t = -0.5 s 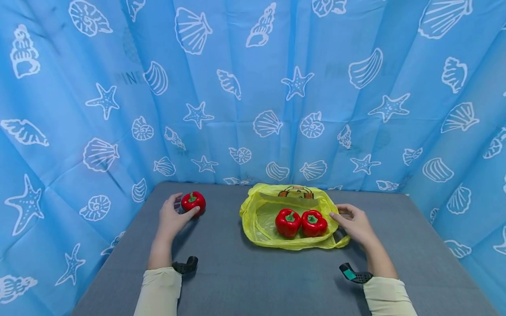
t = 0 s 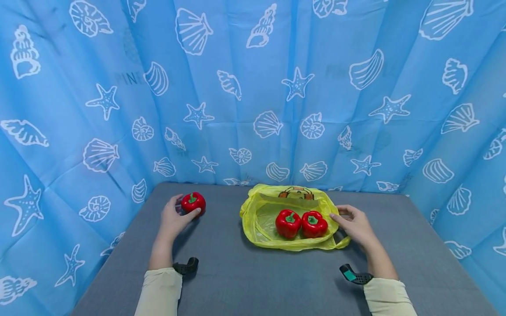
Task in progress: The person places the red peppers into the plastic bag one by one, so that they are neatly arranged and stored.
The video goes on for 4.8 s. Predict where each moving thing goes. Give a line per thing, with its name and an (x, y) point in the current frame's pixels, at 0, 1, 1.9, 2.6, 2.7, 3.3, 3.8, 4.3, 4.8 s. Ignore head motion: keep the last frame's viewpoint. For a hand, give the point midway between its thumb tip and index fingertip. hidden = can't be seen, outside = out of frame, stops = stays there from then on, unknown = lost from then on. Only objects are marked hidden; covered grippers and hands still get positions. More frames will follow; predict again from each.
red bell pepper: (194, 205) (194, 204) (195, 205) (198, 203) (200, 203) (206, 200) (209, 197) (214, 196) (220, 195)
left hand: (195, 202) (195, 203) (196, 204) (200, 202) (202, 201) (208, 199) (212, 197) (216, 195) (223, 195)

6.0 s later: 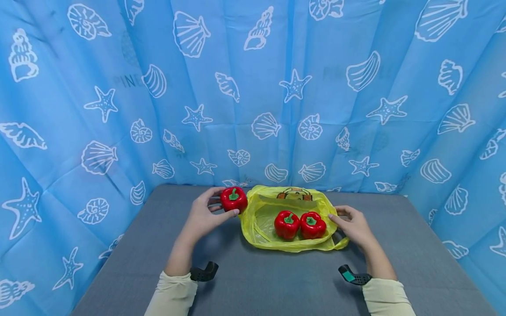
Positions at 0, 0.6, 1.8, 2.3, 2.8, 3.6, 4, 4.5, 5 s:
red bell pepper: (234, 200) (246, 206) (265, 217) (265, 220) (265, 222) (265, 226) stops
left hand: (237, 200) (250, 206) (270, 217) (271, 219) (270, 221) stops

